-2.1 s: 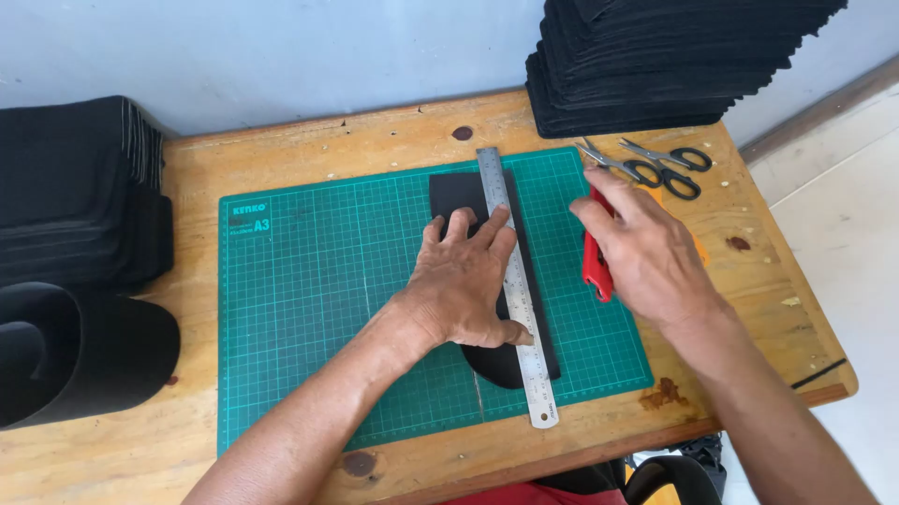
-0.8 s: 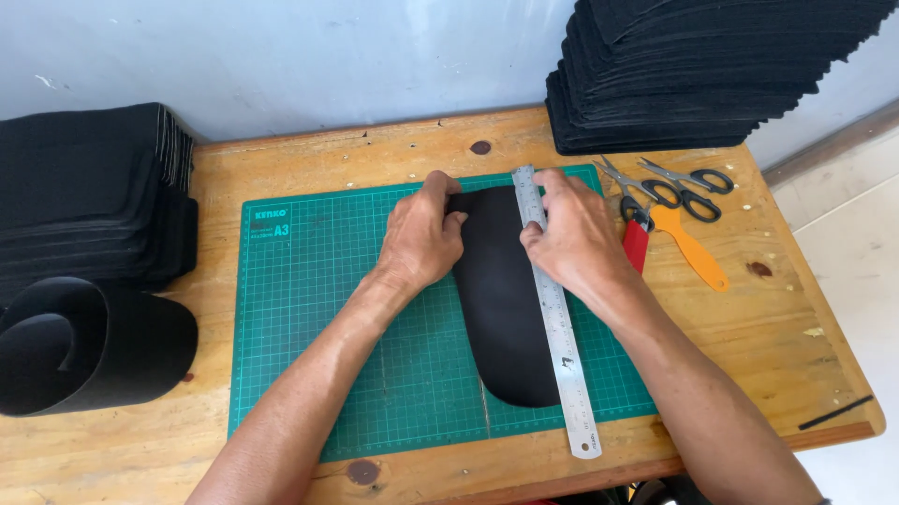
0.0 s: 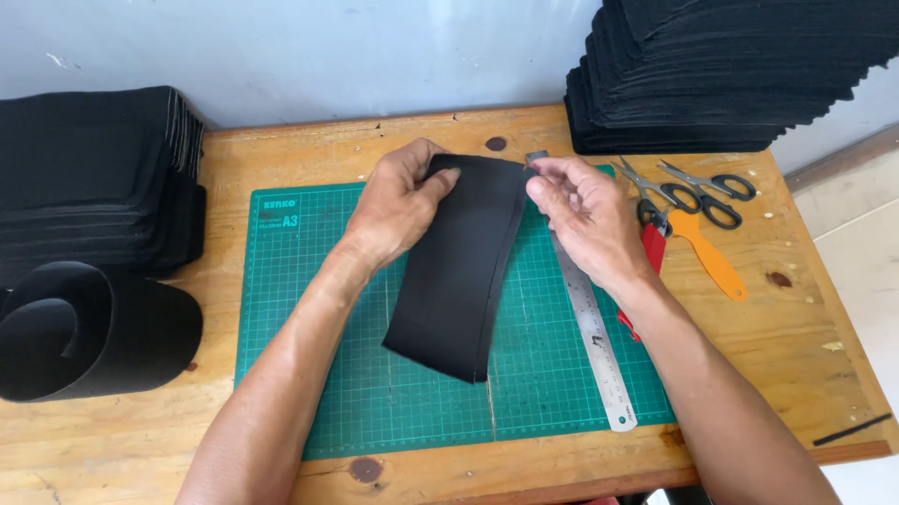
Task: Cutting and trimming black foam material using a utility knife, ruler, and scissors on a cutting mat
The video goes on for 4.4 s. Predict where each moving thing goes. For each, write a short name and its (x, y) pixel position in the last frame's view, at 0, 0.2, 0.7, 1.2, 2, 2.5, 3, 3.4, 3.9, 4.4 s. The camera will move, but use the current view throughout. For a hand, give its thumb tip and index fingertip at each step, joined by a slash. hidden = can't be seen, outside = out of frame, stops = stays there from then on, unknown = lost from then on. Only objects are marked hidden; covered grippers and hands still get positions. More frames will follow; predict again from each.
black rectangular foam piece: (457, 264) (461, 269) (452, 287) (454, 304) (490, 194) (484, 165) (492, 140) (500, 192) (492, 158) (490, 198)
left hand: (452, 172)/(463, 165) (487, 193)/(477, 179) (493, 222)/(486, 195) (485, 204)/(473, 194) (480, 208)/(444, 159) (500, 225)/(468, 134) (503, 243)/(499, 185) (511, 225)/(504, 189) (500, 233)/(499, 178) (497, 248)/(499, 176)
right hand: (533, 183)/(530, 173) (529, 195)/(525, 195) (509, 217)/(512, 234) (508, 203)/(503, 220) (520, 216)/(515, 206) (522, 225)/(519, 191) (542, 226)/(518, 200) (559, 231)/(539, 222) (529, 222)/(510, 206) (561, 223)/(532, 205)

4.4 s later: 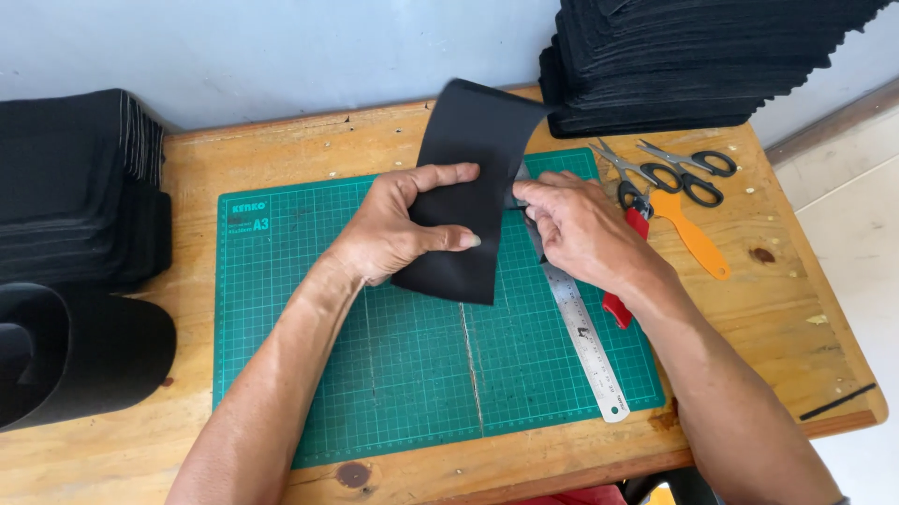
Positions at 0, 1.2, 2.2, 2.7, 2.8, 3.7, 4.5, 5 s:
black rectangular foam piece: (466, 189) (451, 246) (423, 348) (418, 352) (413, 355) (422, 309) (417, 283) (414, 281)
red utility knife: (627, 264) (627, 264) (627, 264) (627, 264) (627, 264) (627, 264) (658, 285) (655, 270)
thin black foam offcut strip: (530, 217) (503, 256) (520, 321) (551, 293) (580, 279) (768, 422) hidden hidden
left hand: (475, 241)/(473, 166) (476, 285)/(466, 195) (456, 334)/(450, 248) (448, 339)/(449, 253) (444, 342)/(448, 255) (441, 298)/(406, 205) (435, 265)/(330, 168) (420, 260)/(333, 168)
right hand: (541, 211)/(510, 194) (505, 278)/(499, 234) (553, 334)/(533, 335) (608, 330)/(571, 291) (647, 314)/(629, 308) (830, 423)/(810, 415) (631, 286)/(663, 283) (682, 276)/(655, 250)

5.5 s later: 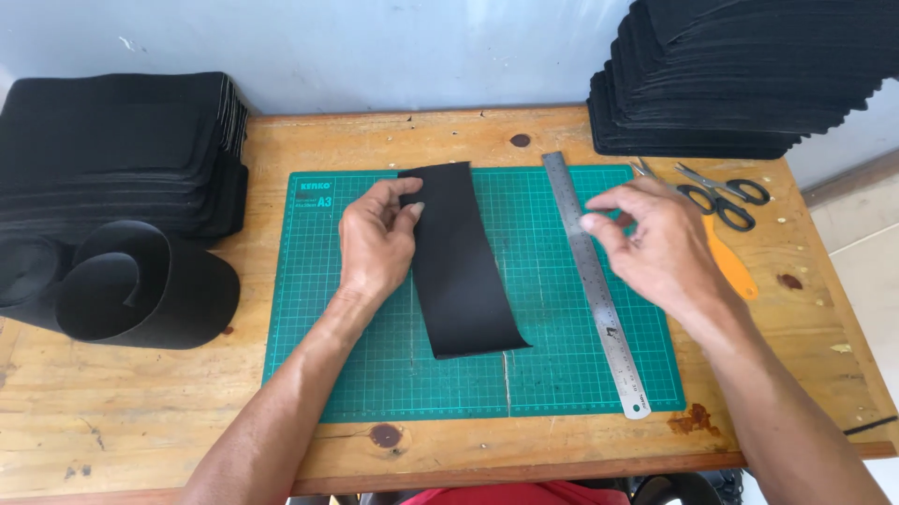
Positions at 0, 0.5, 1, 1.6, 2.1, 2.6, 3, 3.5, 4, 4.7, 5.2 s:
black rectangular foam piece: (458, 261) (472, 254) (446, 172) (422, 161) (419, 187) (419, 191) (417, 169) (405, 142) (401, 138) (399, 135) (408, 162)
orange plastic scraper: (726, 258) (726, 258) hidden hidden (717, 257) (740, 258) (767, 253) (724, 262) (713, 269) (721, 278) (713, 278)
left hand: (415, 210)/(418, 188) (435, 209)/(440, 187) (472, 239)/(443, 171) (450, 214)/(414, 146) (427, 224)/(395, 143) (428, 247)/(404, 160) (421, 222)/(399, 148) (419, 204)/(378, 122) (418, 201)/(373, 120) (416, 196)/(368, 119) (422, 203)/(391, 138)
right hand: (594, 217)/(585, 207) (514, 252)/(514, 228) (673, 204)/(689, 187) (651, 216)/(685, 229) (712, 256)/(735, 254) (726, 273)/(753, 276) (757, 259)/(768, 241) (716, 277)/(723, 265) (706, 231)/(717, 229) (675, 268)/(703, 263) (687, 271)/(701, 263)

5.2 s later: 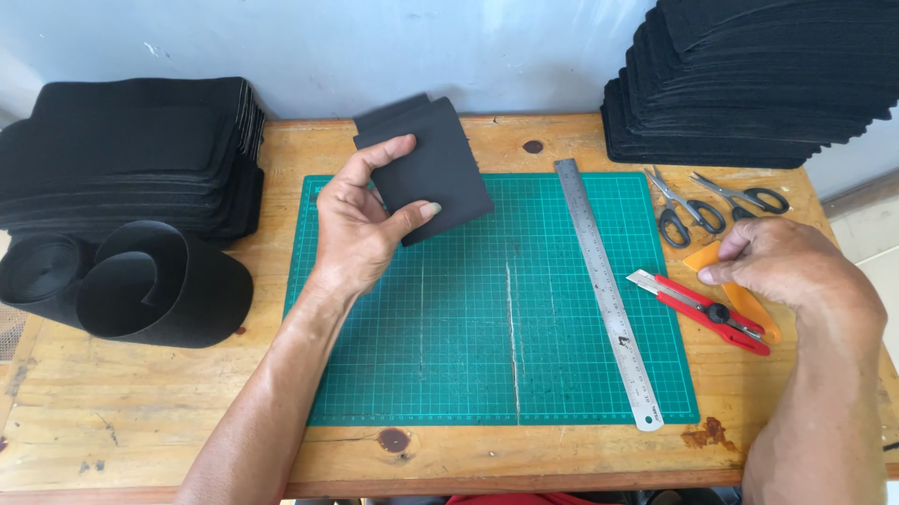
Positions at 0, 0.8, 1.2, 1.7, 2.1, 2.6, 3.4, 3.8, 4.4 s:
black rectangular foam piece: (424, 166) (406, 202) (483, 252) (482, 298) (502, 307) (526, 312) stops
orange plastic scraper: (732, 288) (731, 289) (730, 288) (727, 293) (772, 268) (561, 319) (549, 199) (541, 309) (512, 230)
left hand: (438, 207)/(409, 142) (387, 229)/(410, 185) (456, 285)/(485, 270) (471, 338)/(466, 321) (510, 368)/(492, 312) (532, 429)/(528, 382) (528, 438)/(524, 381) (527, 438)/(523, 383) (521, 436)/(521, 382)
right hand: (705, 279)/(719, 272) (707, 282)/(723, 270) (717, 289)/(726, 272) (715, 288)/(735, 263) (764, 255)/(767, 249) (577, 364)/(554, 321) (568, 203)/(558, 201) (549, 342)/(534, 298) (530, 245)/(507, 226)

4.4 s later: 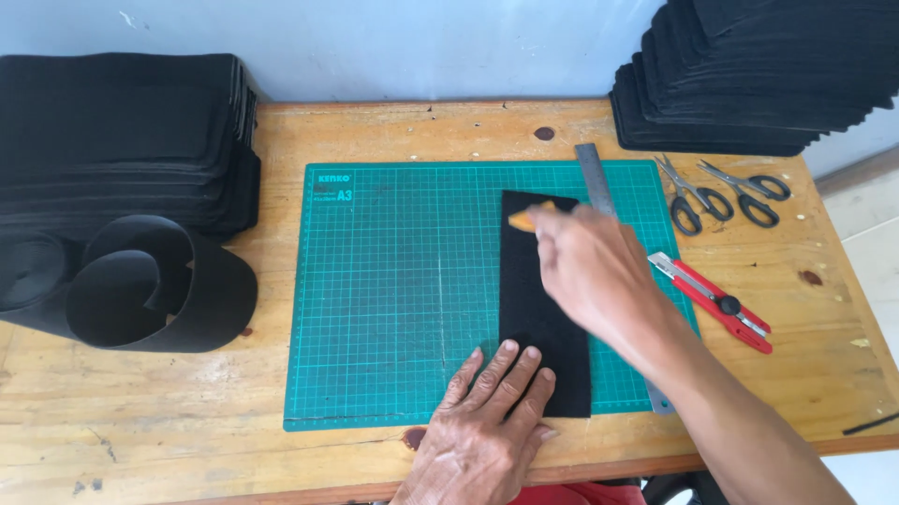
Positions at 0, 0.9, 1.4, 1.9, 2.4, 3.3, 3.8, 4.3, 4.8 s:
black rectangular foam piece: (544, 302) (544, 302) (544, 304) (543, 300) (545, 299) (518, 267) (556, 276) stops
orange plastic scraper: (532, 219) (522, 219) (517, 191) (572, 277) (526, 182) (552, 239) (609, 277) (560, 221) (548, 238)
left hand: (551, 428)/(549, 374) (551, 428)/(548, 373) (550, 429)/(550, 374) (554, 424)/(550, 373) (555, 422)/(548, 372) (454, 326)/(437, 298) (592, 441)/(569, 378) (584, 435)/(578, 375) (576, 434)/(575, 375)
right hand: (552, 234)/(525, 214) (543, 227)/(528, 224) (538, 202)/(523, 193) (587, 305)/(566, 270) (531, 205)/(515, 171) (558, 275)/(587, 259) (623, 306)/(601, 274) (573, 237)/(554, 214) (554, 260)/(542, 233)

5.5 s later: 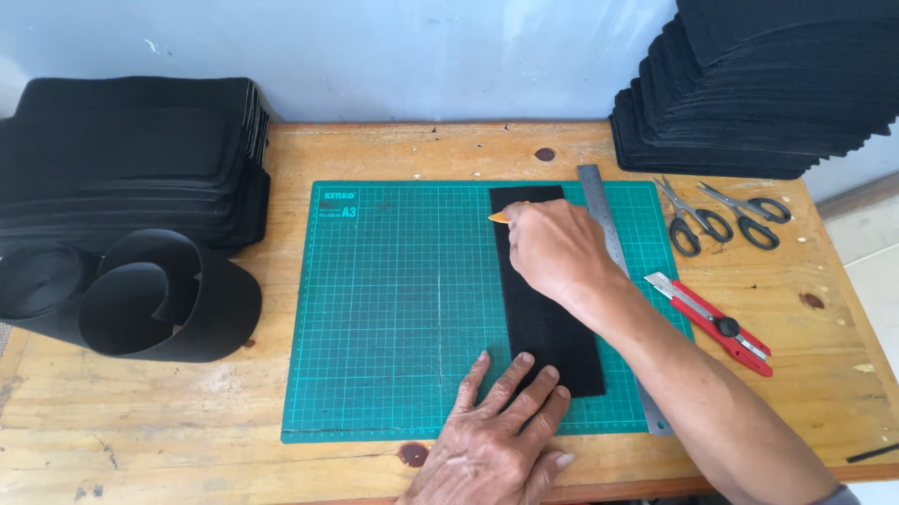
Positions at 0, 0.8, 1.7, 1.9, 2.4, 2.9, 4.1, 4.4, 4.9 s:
black rectangular foam piece: (545, 292) (548, 313) (550, 311) (551, 310) (549, 308) (545, 308) (468, 305) (412, 270) (449, 252)
orange plastic scraper: (503, 217) (512, 239) (537, 218) (545, 216) (543, 207) (573, 308) (625, 197) (723, 229) (702, 247)
left hand: (569, 452)/(564, 394) (575, 468)/(567, 393) (576, 464)/(568, 393) (577, 462)/(569, 390) (576, 464)/(568, 391) (575, 466)/(565, 391) (519, 403)/(503, 373) (440, 352)/(433, 335) (509, 316)/(490, 309)
right hand: (519, 222)/(509, 223) (525, 246)/(515, 244) (550, 231)/(539, 223) (563, 228)/(548, 214) (561, 218)/(550, 207) (582, 332)/(565, 302) (632, 211)/(624, 183) (723, 246)/(726, 212) (701, 262)/(707, 235)

